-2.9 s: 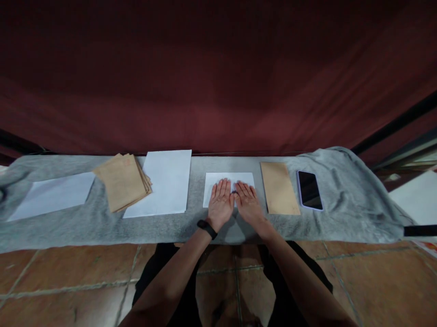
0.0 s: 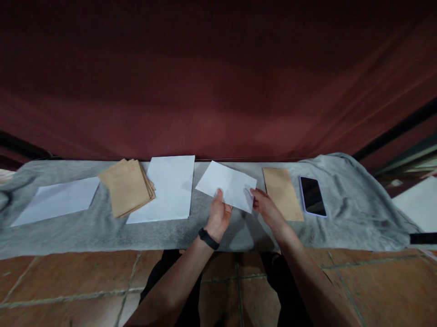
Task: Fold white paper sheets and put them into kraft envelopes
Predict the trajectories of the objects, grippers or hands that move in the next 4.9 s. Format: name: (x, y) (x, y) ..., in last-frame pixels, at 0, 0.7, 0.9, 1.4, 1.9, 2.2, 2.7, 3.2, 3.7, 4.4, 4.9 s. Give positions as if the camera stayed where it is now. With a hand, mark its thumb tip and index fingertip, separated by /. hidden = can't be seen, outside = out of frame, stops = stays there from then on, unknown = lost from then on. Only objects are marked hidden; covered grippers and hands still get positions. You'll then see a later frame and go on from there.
folded white paper sheet: (227, 186) (235, 199) stops
left hand: (221, 188)/(225, 185) (209, 203)/(213, 191) (208, 204)/(215, 191) (234, 214)/(234, 197) (225, 208)/(218, 194) (224, 203)/(219, 189) (233, 196)/(232, 184) (226, 195)/(217, 184) (231, 205)/(229, 190) (228, 211)/(224, 196) (225, 211)/(220, 196)
right hand: (251, 191)/(248, 190) (259, 198)/(259, 188) (259, 199)/(260, 188) (232, 211)/(233, 196) (243, 209)/(251, 193) (245, 204)/(251, 190) (237, 194)/(238, 184) (243, 194)/(251, 183) (240, 201)/(243, 188) (240, 208)/(244, 193) (246, 209)/(250, 194)

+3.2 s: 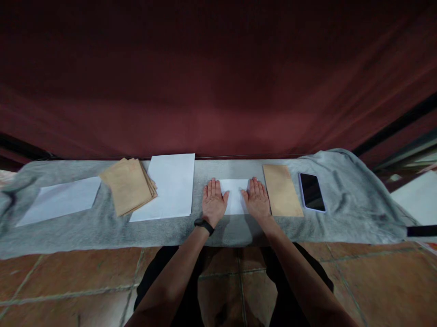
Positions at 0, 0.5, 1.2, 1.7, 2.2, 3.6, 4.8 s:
left hand: (227, 192)/(218, 182) (232, 202)/(230, 187) (229, 208)/(224, 193) (226, 208)/(221, 193) (236, 206)/(237, 193) (230, 194)/(221, 182) (239, 216)/(242, 201)
right hand: (243, 191)/(252, 181) (241, 198)/(244, 186) (241, 204)/(244, 190) (246, 206)/(250, 191) (240, 206)/(238, 193) (247, 192)/(252, 180) (251, 188)/(252, 185)

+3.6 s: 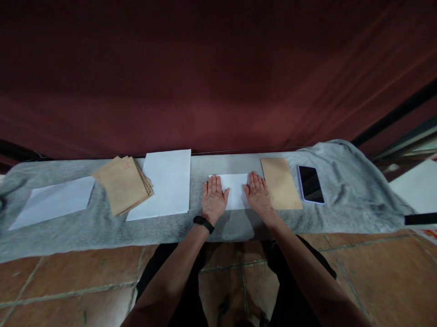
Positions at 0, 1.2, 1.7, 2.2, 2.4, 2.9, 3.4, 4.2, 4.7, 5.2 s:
folded white paper sheet: (234, 192) (233, 193) (235, 182) stops
left hand: (227, 190)/(218, 177) (238, 211)/(240, 196) (235, 199)/(234, 184) (231, 208)/(240, 195) (230, 207)/(239, 198) (229, 209)/(236, 201) (222, 196)/(222, 201) (218, 189)/(219, 193) (218, 186)/(217, 187) (220, 185)/(218, 184)
right hand: (245, 186)/(250, 175) (249, 183)/(250, 180) (253, 187)/(257, 186) (253, 193)/(252, 184) (256, 191)/(250, 188) (254, 205)/(242, 200) (252, 198)/(249, 198) (248, 185)/(250, 185) (246, 184)/(252, 172) (247, 184)/(252, 173)

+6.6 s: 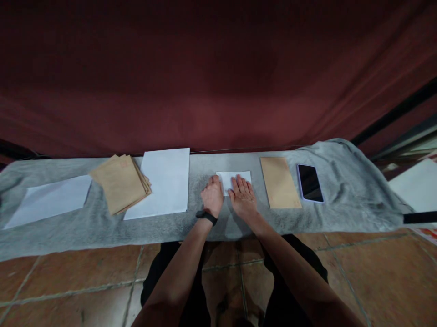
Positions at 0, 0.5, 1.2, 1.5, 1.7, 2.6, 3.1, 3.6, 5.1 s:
left hand: (218, 184)/(218, 180) (237, 190)/(233, 179) (233, 188)/(226, 176) (240, 191)/(240, 179) (238, 192)/(240, 178) (231, 188)/(223, 175) (235, 198)/(234, 183) (237, 205)/(238, 191) (233, 186)/(231, 174)
right hand: (230, 191)/(233, 179) (236, 193)/(235, 180) (244, 188)/(248, 176) (246, 187)/(249, 176) (237, 186)/(237, 176) (243, 186)/(248, 175) (245, 188)/(250, 175) (236, 195)/(236, 181) (241, 197)/(242, 183)

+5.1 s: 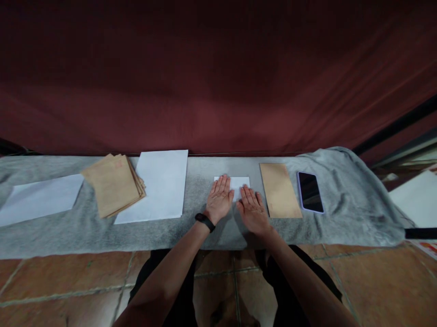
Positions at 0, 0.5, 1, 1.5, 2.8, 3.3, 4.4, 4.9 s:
folded white paper sheet: (233, 189) (234, 189) (232, 189) (228, 190) (236, 180) (233, 187) (230, 192) (230, 192)
left hand: (232, 192)/(229, 179) (228, 192)/(223, 179) (226, 194)/(223, 181) (227, 197)/(220, 183) (222, 182)/(225, 176) (222, 192)/(213, 173) (242, 208)/(240, 192) (235, 204)/(226, 188)
right hand: (239, 204)/(241, 189) (243, 196)/(246, 183) (232, 194)/(235, 181) (239, 193)/(244, 180) (241, 189)/(236, 179) (248, 187)/(247, 182) (248, 198)/(246, 190) (248, 198)/(247, 190)

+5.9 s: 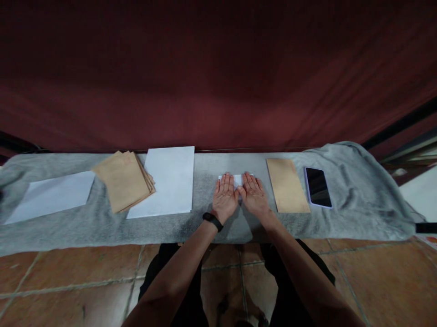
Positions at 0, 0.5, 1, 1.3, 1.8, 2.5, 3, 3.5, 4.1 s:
left hand: (237, 190)/(232, 178) (235, 193)/(227, 179) (248, 197)/(248, 184) (246, 192)/(243, 178) (242, 193)/(234, 178) (242, 195)/(243, 183) (253, 190)/(255, 181) (253, 191)/(255, 181) (249, 208)/(251, 194)
right hand: (240, 189)/(243, 177) (247, 192)/(250, 178) (251, 194)/(252, 180) (251, 194)/(253, 180) (251, 196)/(254, 182) (242, 214)/(242, 198) (241, 217)/(243, 203) (256, 204)/(248, 203) (250, 196)/(244, 188)

